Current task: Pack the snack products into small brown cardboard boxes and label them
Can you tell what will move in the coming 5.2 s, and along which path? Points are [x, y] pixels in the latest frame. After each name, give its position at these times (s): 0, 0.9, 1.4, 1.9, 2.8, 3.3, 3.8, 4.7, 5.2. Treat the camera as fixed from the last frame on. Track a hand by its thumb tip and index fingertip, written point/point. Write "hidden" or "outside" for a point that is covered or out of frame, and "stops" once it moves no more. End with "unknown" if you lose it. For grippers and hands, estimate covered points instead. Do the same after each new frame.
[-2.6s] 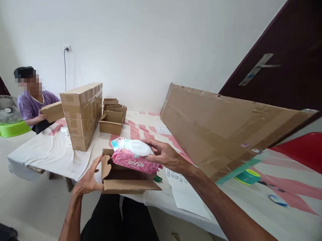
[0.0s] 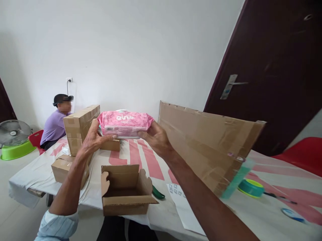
small brown cardboard box: [126, 191] [126, 191] [126, 191] [126, 191] [131, 195] [133, 205] [124, 201] [128, 202] [127, 193]
pink and white snack pack: [125, 124] [112, 152] [114, 151] [114, 151] [112, 148] stops
green utility knife: [158, 193] [158, 193] [154, 186] [154, 187] [157, 189] [158, 190] stops
right hand: [137, 133]/[135, 118] [146, 162]/[145, 156] [153, 188]/[149, 181] [156, 191]/[153, 186] [157, 192]/[153, 186] [161, 196]/[156, 190] [156, 185]/[152, 183] [145, 170]/[148, 178] [146, 168]/[148, 174]

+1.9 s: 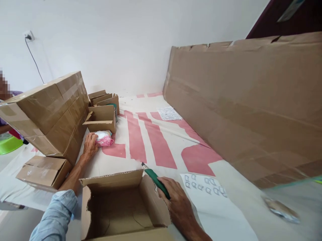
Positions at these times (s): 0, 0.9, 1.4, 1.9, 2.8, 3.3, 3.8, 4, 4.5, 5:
small brown cardboard box: [123, 211] [125, 214] [128, 233] outside outside outside outside outside stops
green utility knife: [157, 183] [161, 187] [165, 194] [169, 204] stops
left hand: [97, 144]/[99, 138] outside/[85, 178] outside/[86, 195] outside/[75, 203] outside/[84, 204] outside/[79, 188] [103, 216]/[113, 190] [119, 189]/[124, 183] [117, 187]/[123, 183] [117, 194]/[127, 183]
right hand: [160, 188]/[156, 180] [162, 190]/[156, 181] [167, 197]/[161, 187] [164, 208]/[157, 197] [144, 212]/[150, 214] [147, 188]/[149, 193] [143, 187]/[145, 193] [145, 187]/[145, 191] [145, 189]/[148, 193] [149, 182]/[150, 186]

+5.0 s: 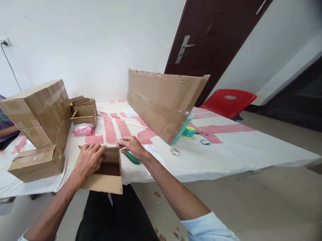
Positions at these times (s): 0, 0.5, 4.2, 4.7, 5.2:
left hand: [100, 156]/[106, 149] [100, 153]/[106, 145] [103, 164]/[105, 151] [99, 163]/[99, 145] [78, 186]/[66, 165]
right hand: [116, 141]/[118, 145] [129, 145]/[129, 150] unknown

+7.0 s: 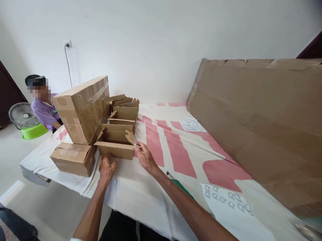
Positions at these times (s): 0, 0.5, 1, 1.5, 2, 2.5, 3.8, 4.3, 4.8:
small brown cardboard box: [116, 142] [118, 137] [120, 132] stops
small brown cardboard box with clear tape: [73, 159] [73, 159] [73, 159] [73, 159] [73, 157] [95, 168] [135, 194] [147, 197] [146, 197]
left hand: [115, 160]/[110, 156] [123, 148]/[117, 150] [124, 144]/[120, 144] [125, 166]/[125, 153] [78, 166]/[92, 148] [107, 178]/[121, 158] [115, 214]/[106, 169] [123, 227]/[113, 174] [126, 237]/[117, 178]
right hand: [134, 145]/[135, 141] [182, 161]/[185, 143] [197, 214]/[197, 206] [196, 216]/[195, 207] [195, 210]/[195, 203] [194, 206]/[194, 201] [192, 210]/[192, 199] [177, 196]/[172, 189] [183, 198]/[174, 191]

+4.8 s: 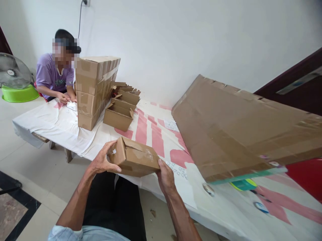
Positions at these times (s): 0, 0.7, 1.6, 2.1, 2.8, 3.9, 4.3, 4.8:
small brown cardboard box with clear tape: [134, 157] [134, 156] [133, 160] [141, 158] [129, 152] stops
left hand: [123, 173]/[118, 141] [128, 174]/[124, 141] [137, 177]/[134, 143] [133, 175]/[131, 143] [117, 157]/[113, 134] stops
right hand: [158, 160]/[152, 158] [145, 149]/[141, 145] [131, 152]/[127, 154] [140, 140]/[143, 147] [211, 175]/[208, 180] [172, 165]/[168, 166] [170, 166]/[167, 168] [172, 172]/[167, 168]

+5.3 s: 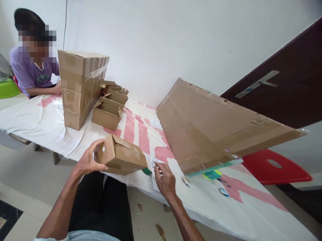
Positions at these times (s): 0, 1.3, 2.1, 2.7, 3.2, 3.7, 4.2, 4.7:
green utility knife: [147, 171] [147, 171] [141, 158] [124, 149] [118, 147] [134, 151] [155, 153] [136, 157]
small brown cardboard box with clear tape: [121, 156] [110, 159] [111, 159] [111, 161] [111, 160] [111, 160] [113, 159] [113, 156]
left hand: [108, 168]/[105, 141] [96, 159]/[96, 146] [98, 158]/[97, 146] [98, 160]/[99, 146] [98, 161]/[98, 146] [98, 160]/[98, 145] [97, 159]/[96, 139] [99, 161]/[93, 134]
right hand: [155, 166]/[152, 163] [130, 164]/[132, 156] [144, 163]/[143, 161] [125, 149]/[124, 153] [120, 147]/[122, 150] [135, 150]/[137, 155] [154, 151]/[152, 155] [139, 160]/[136, 156]

